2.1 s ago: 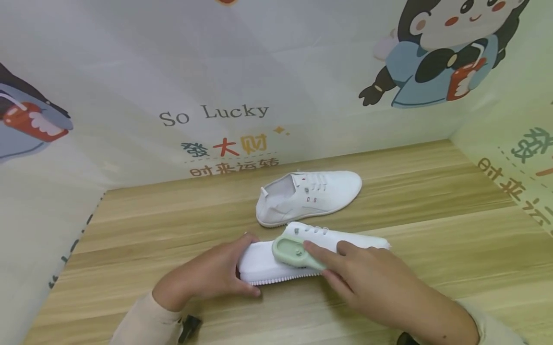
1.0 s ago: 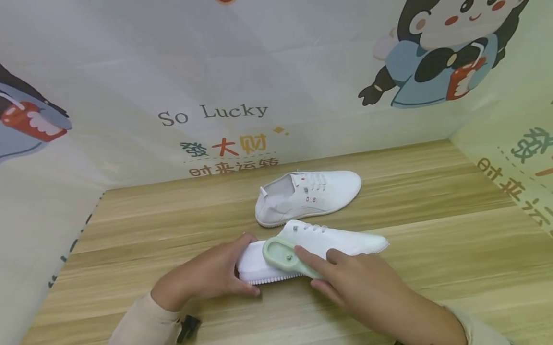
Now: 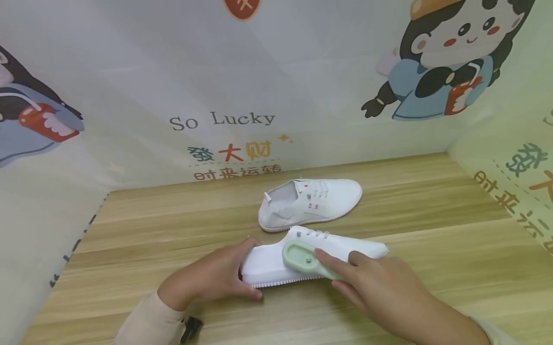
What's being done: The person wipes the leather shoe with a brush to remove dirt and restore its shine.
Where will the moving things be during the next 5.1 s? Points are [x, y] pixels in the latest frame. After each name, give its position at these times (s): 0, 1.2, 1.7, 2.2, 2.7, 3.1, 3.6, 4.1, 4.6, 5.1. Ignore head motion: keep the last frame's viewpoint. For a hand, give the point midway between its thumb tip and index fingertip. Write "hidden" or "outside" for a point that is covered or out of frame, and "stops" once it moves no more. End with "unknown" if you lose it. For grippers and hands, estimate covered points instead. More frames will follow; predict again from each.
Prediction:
light green shoe brush: [317, 264] [342, 259] [338, 257] [312, 263] [331, 262] [346, 255] [347, 253] [326, 262] [345, 257] [367, 254]
right hand: [313, 262] [339, 260] [334, 256] [308, 263] [326, 261] [344, 255] [343, 251] [320, 262] [340, 256] [362, 251]

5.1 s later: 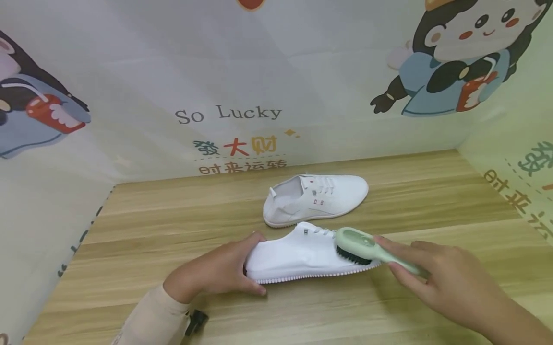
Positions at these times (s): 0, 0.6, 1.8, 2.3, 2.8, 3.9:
light green shoe brush: [373, 251] [352, 255] [377, 253] [396, 247] [378, 245] [365, 252]
right hand: [367, 249] [347, 254] [367, 249] [383, 244] [367, 242] [354, 247]

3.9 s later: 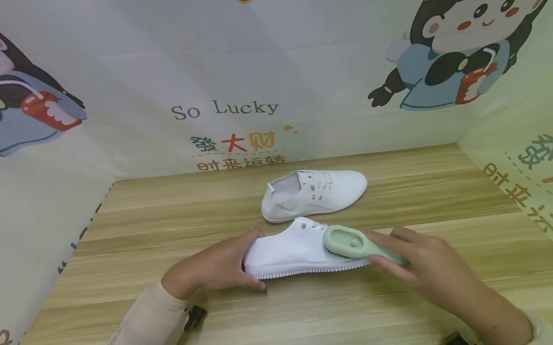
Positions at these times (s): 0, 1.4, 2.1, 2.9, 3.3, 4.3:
light green shoe brush: [363, 246] [288, 253] [284, 254] [305, 254] [326, 252] [365, 241]
right hand: [352, 241] [280, 247] [278, 248] [298, 249] [315, 245] [356, 236]

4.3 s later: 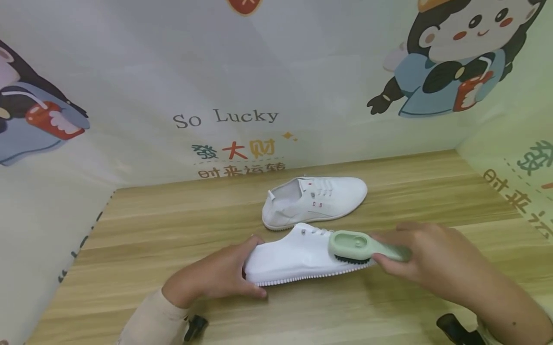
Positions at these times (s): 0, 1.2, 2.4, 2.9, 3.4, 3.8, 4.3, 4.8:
light green shoe brush: [366, 248] [330, 256] [284, 262] [302, 261] [335, 258] [358, 255] [370, 253] [342, 257]
right hand: [357, 243] [322, 250] [277, 256] [294, 256] [324, 254] [346, 250] [359, 248] [334, 251]

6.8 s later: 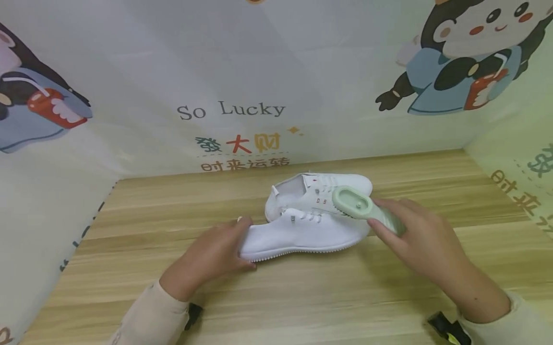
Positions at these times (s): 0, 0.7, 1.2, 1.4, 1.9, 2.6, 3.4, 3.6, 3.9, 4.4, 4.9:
white leather shoe: [306, 235] [309, 248] [303, 245] stops
light green shoe brush: [366, 209] [370, 218] [360, 230] [363, 227] [362, 225] [362, 228] [368, 227] [365, 226] [357, 232] [366, 225] [373, 223]
left hand: [249, 246] [255, 248] [247, 258] [254, 253] stops
right hand: [358, 209] [358, 217] [354, 230] [358, 228] [355, 231] [355, 233] [359, 233] [358, 233] [350, 234] [361, 236] [367, 235]

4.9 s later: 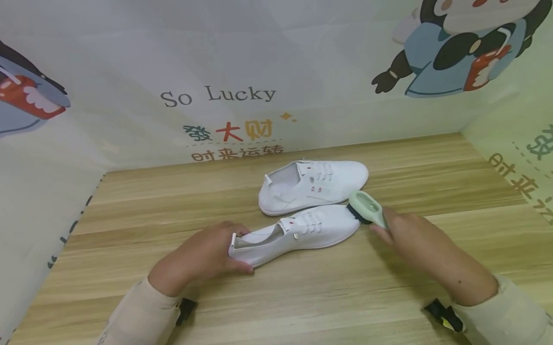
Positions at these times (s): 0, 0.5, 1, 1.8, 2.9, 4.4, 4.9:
light green shoe brush: [369, 210] [359, 216] [359, 216] [358, 216] [362, 213] stops

